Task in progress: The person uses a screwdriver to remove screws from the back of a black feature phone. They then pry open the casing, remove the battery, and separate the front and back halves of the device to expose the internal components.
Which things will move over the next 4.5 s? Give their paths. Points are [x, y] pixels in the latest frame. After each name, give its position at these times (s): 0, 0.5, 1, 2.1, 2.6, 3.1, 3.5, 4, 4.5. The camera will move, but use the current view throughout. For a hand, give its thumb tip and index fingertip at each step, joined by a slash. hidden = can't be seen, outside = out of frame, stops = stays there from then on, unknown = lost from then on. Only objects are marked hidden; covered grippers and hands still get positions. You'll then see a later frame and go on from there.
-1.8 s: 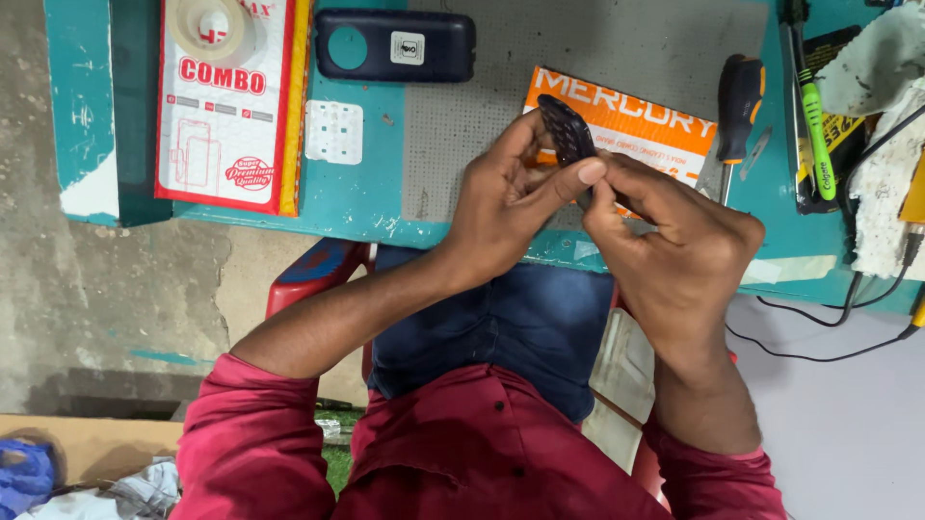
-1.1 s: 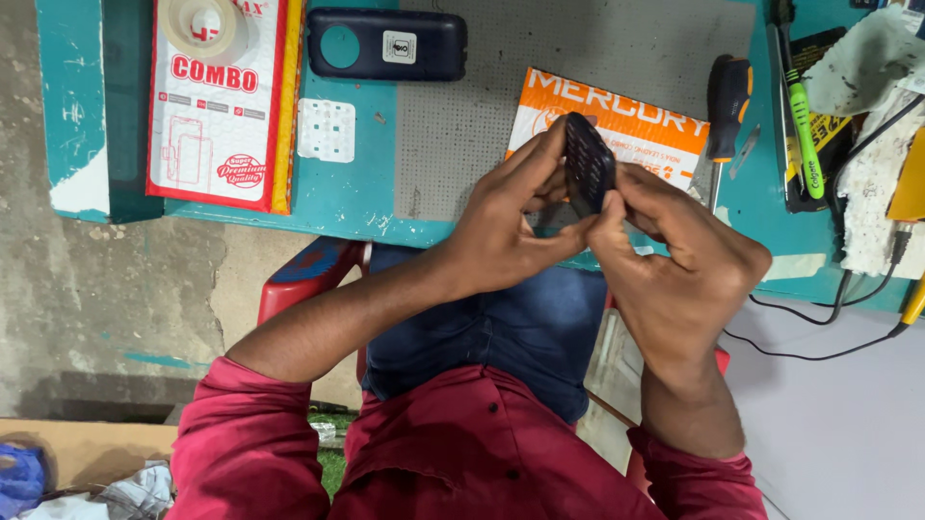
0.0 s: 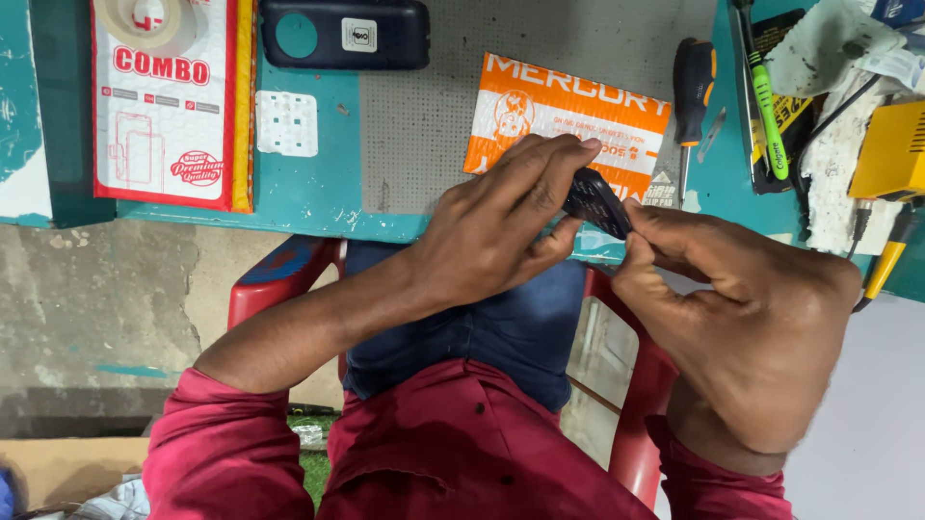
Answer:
black feature phone body: [598, 202] [595, 158] [606, 162] [626, 171] [622, 175] [635, 180] [632, 185] [617, 187] [607, 184]
phone front casing with keypad: [594, 204] [584, 159] [598, 160] [620, 165] [615, 170] [629, 174] [626, 179] [613, 182] [603, 178]
left hand: [576, 222]/[583, 144] [593, 228]/[574, 88] [587, 185]/[595, 79] [584, 203]/[608, 149] [572, 206]/[600, 159] [581, 218]/[620, 163] [576, 229]/[614, 164] [568, 209]/[597, 167] [564, 196]/[591, 156]
right hand: [628, 235]/[647, 198] [579, 251]/[603, 152] [570, 242]/[632, 119] [589, 196]/[653, 131] [591, 200]/[653, 133] [588, 215]/[651, 146] [596, 207]/[650, 149] [600, 194]/[646, 150] [601, 180]/[640, 141]

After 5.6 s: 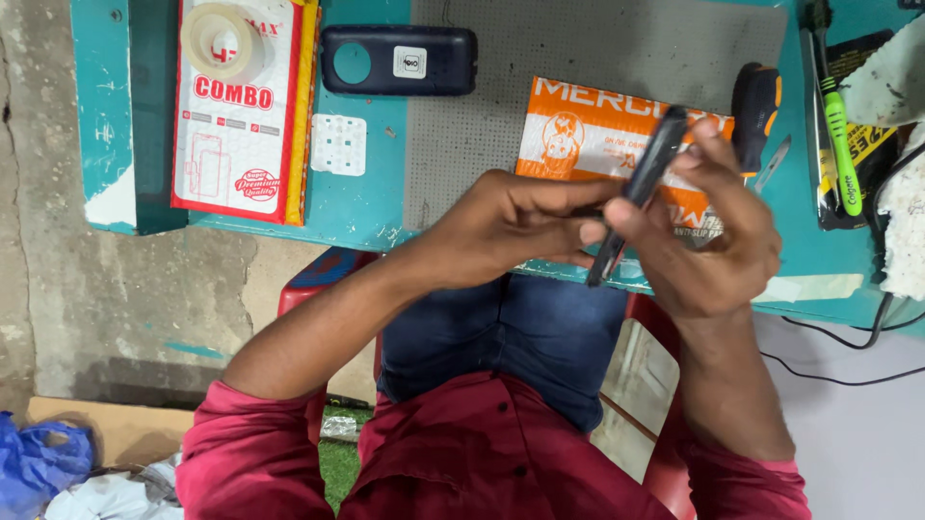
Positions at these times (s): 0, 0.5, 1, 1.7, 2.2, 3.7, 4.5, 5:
black feature phone body: [637, 194] [624, 162] [617, 149] [636, 147] [744, 97] [799, 87] [775, 82] [737, 103]
phone front casing with keypad: [632, 191] [614, 160] [596, 145] [612, 143] [741, 95] [799, 77] [772, 74] [733, 94]
left hand: [589, 233]/[623, 187] [592, 217]/[621, 156] [581, 206]/[613, 158] [596, 208]/[625, 153] [577, 124]/[609, 64] [609, 151]/[605, 143] [412, 64]/[416, 61] [624, 171]/[638, 140]
right hand: [626, 200]/[612, 208] [633, 164]/[606, 162] [662, 181]/[674, 146] [642, 194]/[688, 118] [665, 128]/[792, 91] [787, 79]/[868, 52] [791, 90]/[880, 26] [728, 112]/[816, 13]

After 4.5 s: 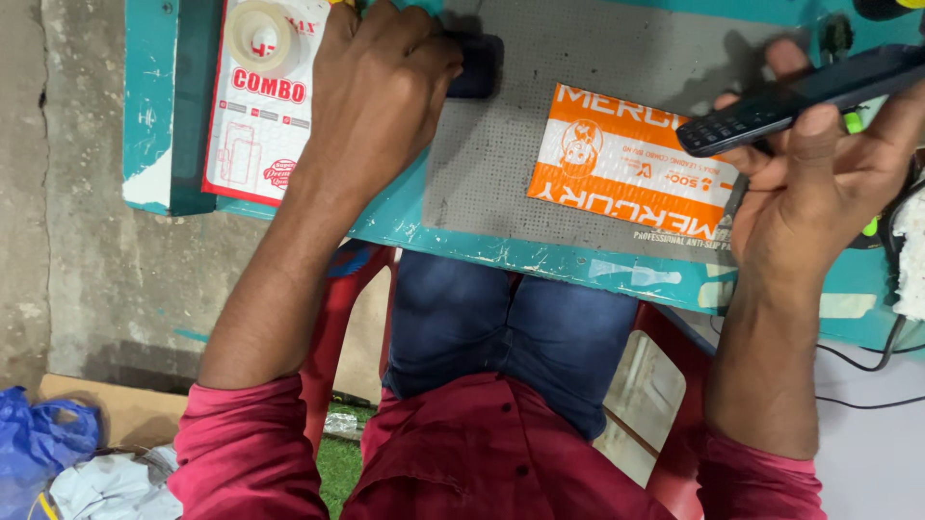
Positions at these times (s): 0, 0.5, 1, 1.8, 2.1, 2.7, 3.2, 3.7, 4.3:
black feature phone body: [798, 104] [761, 123] [756, 119] [733, 123] [727, 124] [711, 132] [703, 134] stops
phone front casing with keypad: [795, 95] [758, 114] [753, 112] [728, 117] [723, 118] [706, 125] [698, 128] stops
left hand: [443, 68]/[447, 65] [647, 183]/[663, 153] [645, 187]/[659, 164] [661, 176]/[673, 146] [661, 174]/[676, 148] [654, 171]/[664, 151] [642, 176]/[655, 158] [644, 182]/[662, 152] [653, 169]/[673, 137]
right hand: [814, 112]/[905, 55] [752, 131]/[842, 39] [726, 132]/[830, 55] [681, 147]/[813, 49] [677, 149]/[798, 50] [673, 150]/[784, 44] [670, 153]/[772, 47] [655, 163]/[773, 47] [653, 170]/[758, 64]

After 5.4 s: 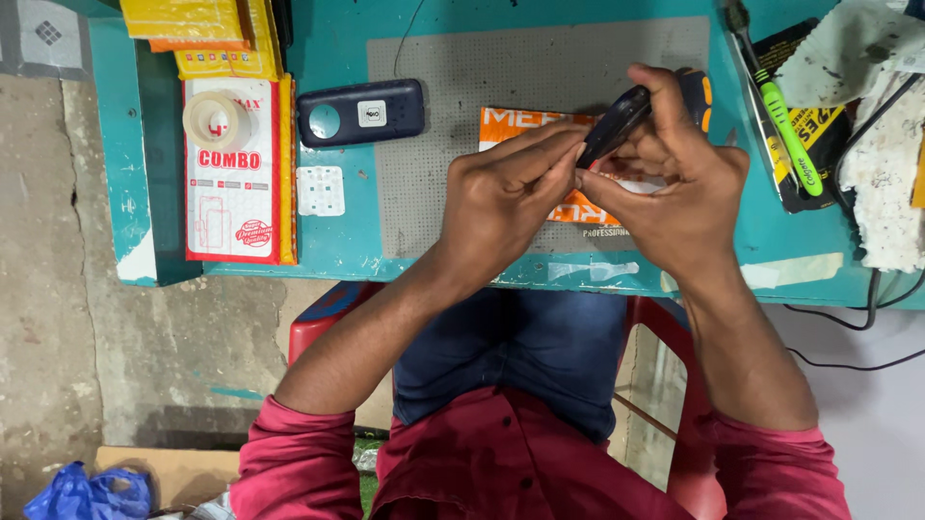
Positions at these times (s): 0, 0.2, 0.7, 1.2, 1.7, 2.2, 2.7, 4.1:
black feature phone body: [607, 139] [611, 138] [607, 145] [606, 152] [601, 158] [601, 157] [627, 144] [613, 161]
phone front casing with keypad: [601, 134] [606, 134] [601, 140] [600, 146] [596, 152] [597, 150] [623, 139] [608, 154]
left hand: [577, 160]/[587, 132] [581, 157]/[595, 124] [575, 164]/[589, 128] [577, 158]/[592, 129] [589, 144]/[609, 112] [588, 141]/[606, 111] [599, 163]/[615, 123] [579, 172]/[596, 140]
right hand: [578, 166]/[639, 71] [581, 167]/[643, 72] [578, 175]/[637, 70] [575, 183]/[635, 72] [573, 185]/[633, 79] [572, 182]/[636, 75] [597, 174]/[643, 89] [587, 182]/[630, 106]

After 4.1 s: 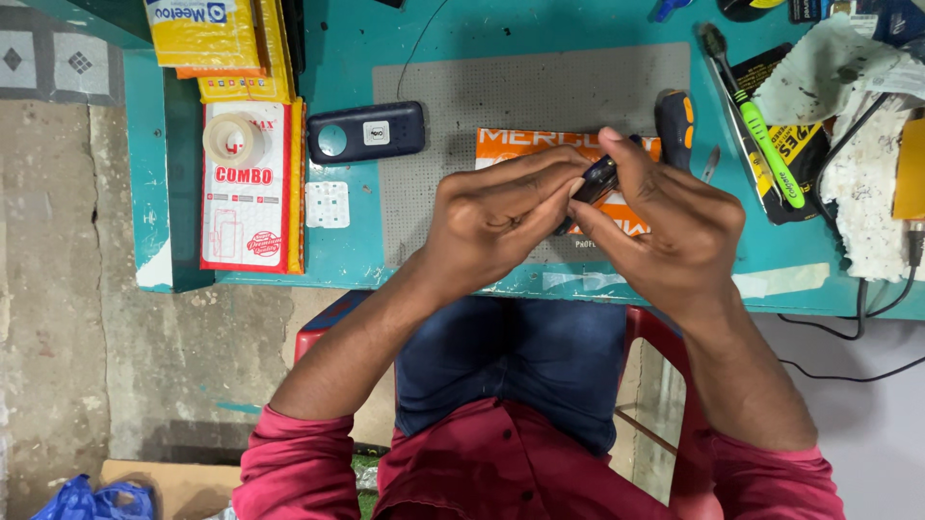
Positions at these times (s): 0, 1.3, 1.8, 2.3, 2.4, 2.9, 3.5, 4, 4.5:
black feature phone body: [598, 182] [602, 190] [602, 192] [589, 191] [589, 191] [588, 194] [591, 232] [581, 248] [594, 215]
phone front casing with keypad: [594, 176] [598, 184] [598, 186] [585, 186] [585, 186] [583, 188] [585, 226] [569, 243] [583, 211]
left hand: [568, 192]/[582, 163] [571, 198]/[581, 174] [564, 214]/[570, 194] [547, 209]/[555, 196] [549, 210]/[552, 201] [557, 202]/[541, 202] [550, 267]/[576, 211] [547, 294]/[585, 206] [559, 264]/[604, 162]
right hand: [578, 202]/[611, 133] [577, 207]/[610, 143] [572, 223]/[593, 162] [561, 220]/[576, 163] [559, 218]/[574, 165] [557, 214]/[571, 165] [570, 244]/[619, 169] [564, 264]/[604, 167] [563, 244]/[611, 138]

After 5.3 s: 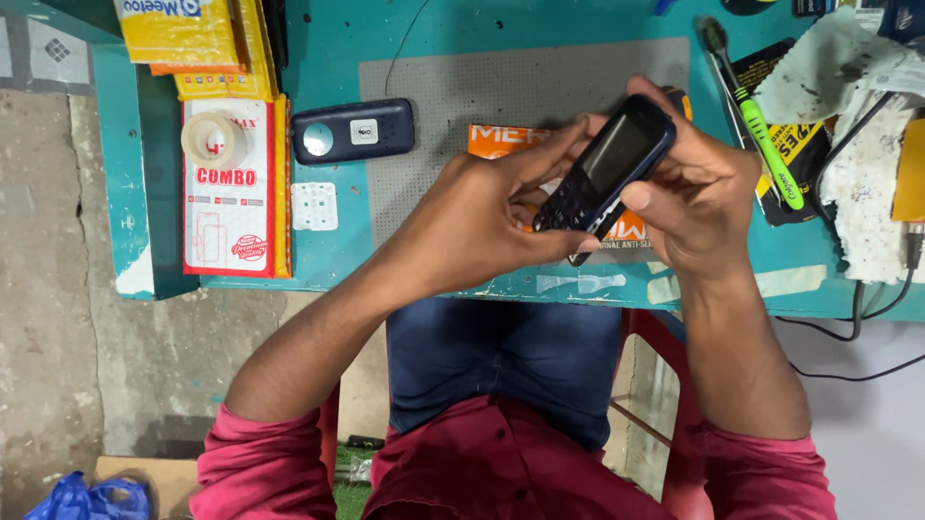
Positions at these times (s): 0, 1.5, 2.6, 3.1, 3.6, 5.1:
black feature phone body: [619, 185] [640, 189] [651, 195] [665, 185] [645, 178] [527, 184]
phone front casing with keypad: [604, 168] [532, 165] [495, 168] [450, 158] [446, 74] [473, 76]
left hand: [582, 247]/[578, 117] [482, 196]/[553, 179] [444, 197]/[518, 174] [434, 183]/[478, 159] [430, 92]/[430, 46] [502, 215]/[499, 133]
right hand: [625, 190]/[639, 96] [691, 174]/[651, 99] [717, 176]/[649, 111] [729, 168]/[667, 113] [706, 157]/[650, 117] [770, 135]/[770, 122]

